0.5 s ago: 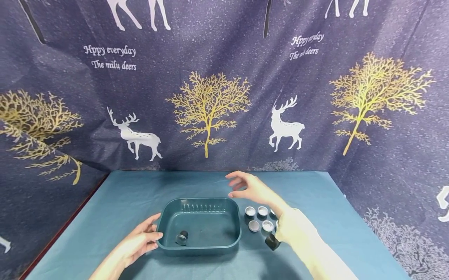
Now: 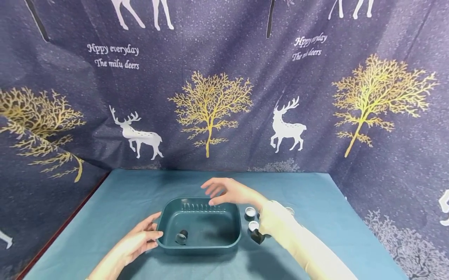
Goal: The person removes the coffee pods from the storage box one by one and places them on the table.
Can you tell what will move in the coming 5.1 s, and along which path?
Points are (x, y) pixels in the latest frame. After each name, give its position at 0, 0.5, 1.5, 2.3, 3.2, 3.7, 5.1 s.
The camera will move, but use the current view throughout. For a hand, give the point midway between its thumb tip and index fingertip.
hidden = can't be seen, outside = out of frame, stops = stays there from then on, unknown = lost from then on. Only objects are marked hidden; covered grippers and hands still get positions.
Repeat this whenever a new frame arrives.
dark coffee pod with foil lid: (182, 236) (182, 236) (182, 236) (180, 238) (182, 224) (189, 221) (236, 222)
right hand: (204, 196) (188, 200) (177, 234) (178, 240) (179, 226) (187, 223) (235, 224)

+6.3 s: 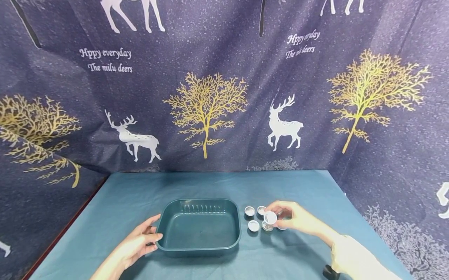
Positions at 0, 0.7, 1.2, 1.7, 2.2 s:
dark coffee pod with foil lid: (271, 218) (289, 217) (294, 221) (294, 225) (295, 225)
right hand: (270, 219) (289, 217) (294, 224) (294, 228) (294, 228)

